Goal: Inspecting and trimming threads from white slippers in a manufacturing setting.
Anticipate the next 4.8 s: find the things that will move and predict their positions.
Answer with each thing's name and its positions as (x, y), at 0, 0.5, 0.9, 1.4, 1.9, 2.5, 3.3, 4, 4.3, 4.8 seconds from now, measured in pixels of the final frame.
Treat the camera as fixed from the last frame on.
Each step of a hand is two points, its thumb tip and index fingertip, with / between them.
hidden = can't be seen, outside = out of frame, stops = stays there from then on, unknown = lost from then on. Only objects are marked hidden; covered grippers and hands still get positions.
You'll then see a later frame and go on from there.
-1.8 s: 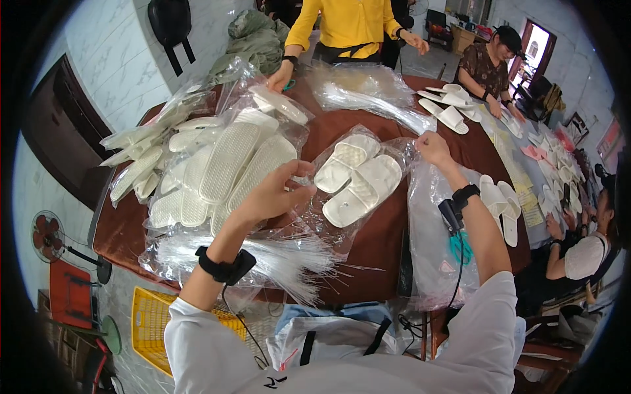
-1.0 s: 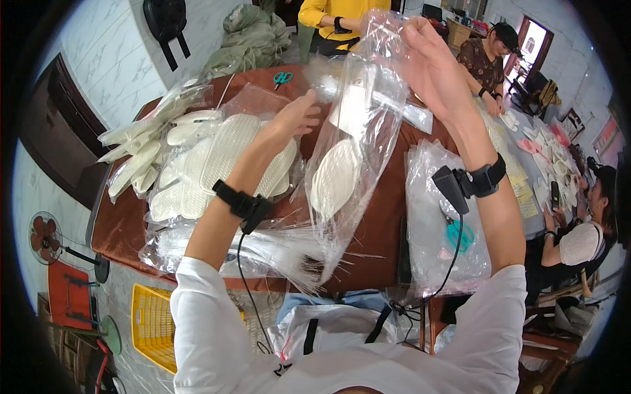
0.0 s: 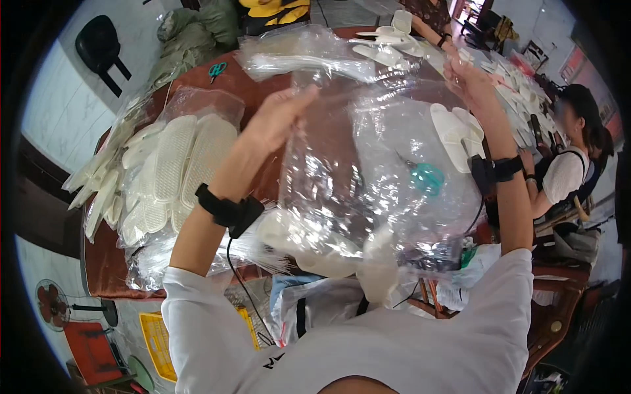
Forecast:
clear plastic bag: (380, 172) (417, 175) (413, 176) (411, 176) (415, 175) (410, 178) (402, 185) (407, 171) stops
white slipper: (308, 246) (340, 288) (340, 288) (340, 288) (340, 288) (340, 288) (340, 288) hidden hidden hidden
white slipper with size sticker: (379, 264) (389, 272) stops
left hand: (315, 88)/(317, 101) (373, 139)/(370, 147) (376, 140)/(368, 143) (375, 142)/(365, 126) (388, 176)/(381, 144) (388, 177)/(383, 146) (375, 169)/(372, 140) (314, 275)/(328, 264) (320, 264)/(331, 250) (269, 256)/(280, 228)
right hand: (457, 59)/(448, 61) (450, 106)/(453, 108) (451, 132)/(460, 118) (450, 133)/(457, 119) (467, 135)/(465, 139) (441, 187)/(447, 173) (479, 201)/(481, 198) (392, 308)/(392, 310) (390, 295)/(391, 297) (367, 287)/(366, 288)

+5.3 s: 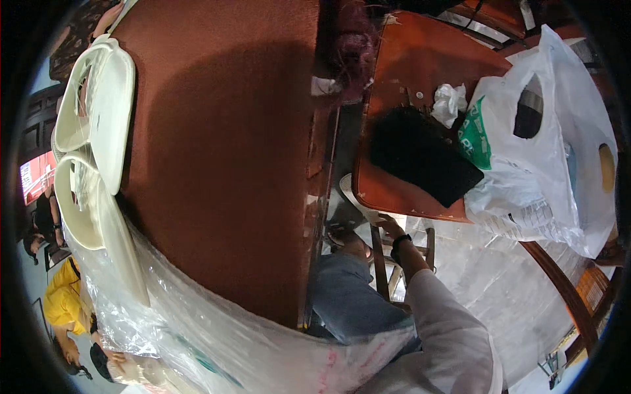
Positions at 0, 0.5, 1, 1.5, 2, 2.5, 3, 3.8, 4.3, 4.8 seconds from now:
white slipper: hidden hidden hidden (443, 253) outside outside (243, 370) (230, 383) outside outside
white slipper with size sticker: (359, 199) (357, 207) (408, 211) (449, 244) outside hidden (207, 369) (210, 392) outside outside
right hand: (376, 224)/(376, 216) (377, 217)/(376, 212) (417, 208)/(418, 204) (476, 260)/(476, 259) unknown

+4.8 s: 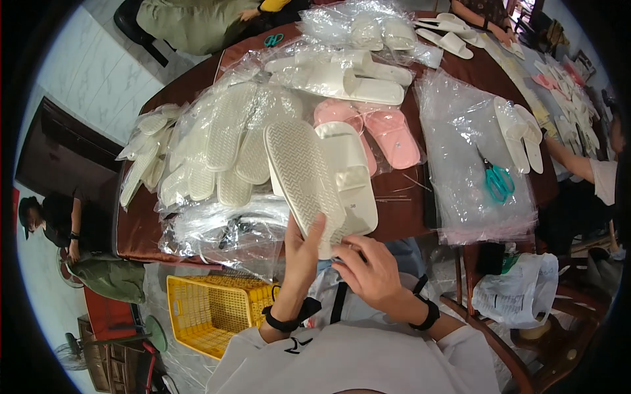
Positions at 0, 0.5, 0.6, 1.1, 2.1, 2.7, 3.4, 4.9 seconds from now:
white slipper: (304, 185) (279, 200) (274, 208) (291, 205) (311, 205) (313, 237) stops
white slipper with size sticker: (347, 179) (345, 181) (346, 185) (342, 174) (363, 195) stops
thin clear plastic tie: hidden hidden hidden hidden (419, 188) (412, 187) (475, 222) (351, 266)
left hand: (322, 218)/(315, 201) (313, 237)/(259, 212) (333, 250)/(273, 210) (333, 231)/(289, 194) (291, 203)/(290, 184) (311, 221)/(302, 191) (352, 237)/(350, 215) (355, 258)/(367, 254)
right hand: (341, 265)/(340, 248) (366, 188)/(376, 168) (365, 186)/(375, 169) (364, 170)/(368, 160) (388, 194)/(391, 182) (418, 191)/(418, 185) (464, 206)/(466, 205) (349, 301)/(371, 295)

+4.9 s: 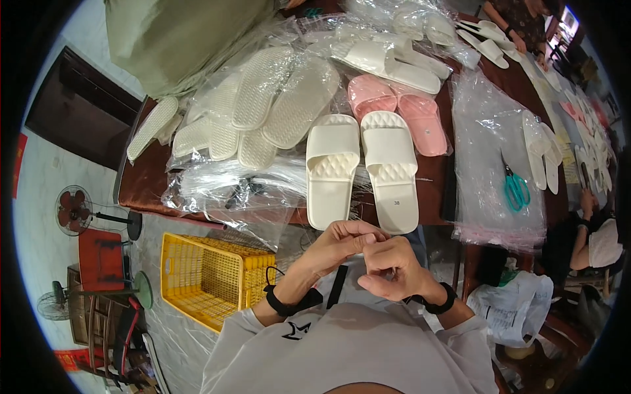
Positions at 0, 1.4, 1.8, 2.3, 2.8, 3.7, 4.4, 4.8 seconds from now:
white slipper with size sticker: (390, 171) (405, 179) (403, 177) (403, 175) (402, 177) (404, 186) (406, 186) (411, 192)
thin clear plastic tie: (367, 242) (404, 202) (396, 183) (392, 176) (390, 177) hidden hidden hidden
left hand: (371, 235)/(383, 234) (308, 132)/(254, 92) (275, 110)/(226, 71) (349, 105)/(346, 66) outside/(171, 6) (291, 44)/(274, 29) (338, 205)/(356, 173) (353, 201)/(375, 182)
right hand: (359, 280)/(382, 277) (408, 199)/(396, 201) (405, 173)/(396, 172) (397, 170)/(390, 165) (395, 169)/(388, 165) (397, 172)/(389, 168) (400, 169)/(395, 168) (410, 166)/(404, 160)

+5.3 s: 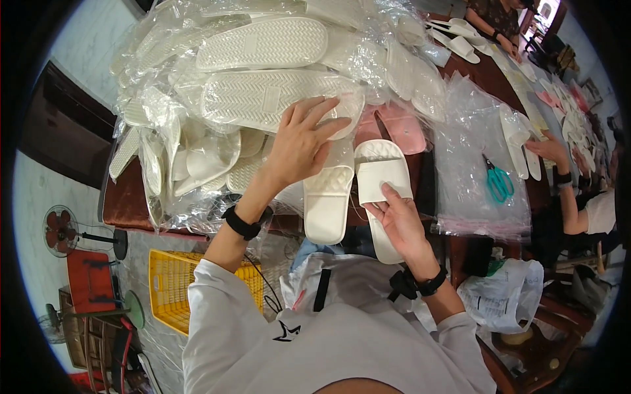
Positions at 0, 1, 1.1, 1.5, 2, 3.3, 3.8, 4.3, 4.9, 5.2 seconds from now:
white slipper: (328, 193) (328, 193) (328, 193) (328, 193) (328, 193) (328, 193) (328, 193) (328, 193) (328, 193) (320, 183)
white slipper with size sticker: (385, 197) (396, 191) (396, 191) (394, 193) (384, 193) (384, 193) (384, 193) (384, 193) (368, 198) (373, 197)
thin clear plastic tie: hidden hidden hidden hidden (398, 213) (362, 196) (361, 190) (339, 155) (351, 174) (350, 160)
bagged white slippers with herringbone soles: (281, 101) (291, 120) stops
left hand: (327, 143)/(348, 125) (365, 152)/(369, 146) (361, 152)/(366, 145) (340, 183)/(345, 173) (338, 174)/(343, 166) (353, 199)/(359, 193) (346, 194)/(354, 191) (316, 144)/(322, 150) (332, 186)/(339, 180) (330, 162)/(332, 171)
right hand: (387, 185)/(376, 182) (393, 191)/(383, 189) (393, 189)/(383, 189) (399, 189)/(390, 191) (402, 212)/(401, 206) (361, 207)/(365, 202) (379, 193)/(374, 180) (358, 154)/(357, 150) (372, 153)/(370, 151) (375, 158)/(370, 155)

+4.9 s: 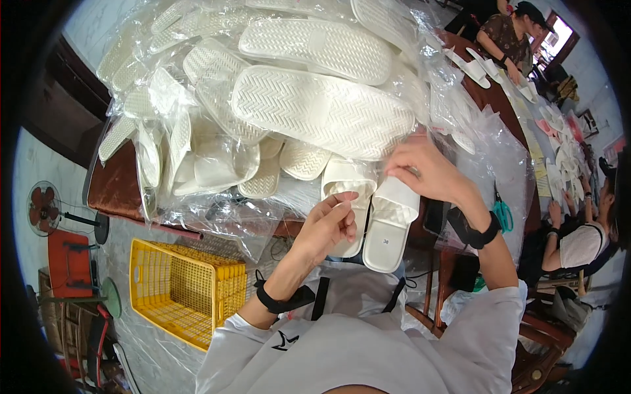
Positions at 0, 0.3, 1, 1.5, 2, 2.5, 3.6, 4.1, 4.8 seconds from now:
white slipper: (347, 197) (349, 201) (343, 222) (337, 223) (329, 213) (331, 210) (347, 207) (339, 210) (348, 205)
white slipper with size sticker: (391, 219) (391, 217) (395, 221) (387, 235) (386, 236) (385, 242) stops
thin clear plastic tie: (369, 189) (367, 175) (336, 216) (335, 219) (341, 236) hidden (338, 227) (346, 232) (348, 212)
left hand: (348, 200)/(354, 194) (346, 174)/(348, 184) (329, 221)/(325, 248) (331, 226)/(329, 252) (337, 215)/(338, 221) (348, 211)/(354, 212) (337, 204)/(339, 200) (348, 210)/(350, 203) (343, 190)/(346, 193)
right hand: (393, 171)/(390, 169) (393, 176)/(387, 172) (402, 184)/(395, 177) (380, 189)/(373, 184) (376, 185)/(370, 183) (376, 188)/(371, 186) (368, 187)/(361, 183) (371, 187)/(365, 179) (383, 167)/(389, 165)

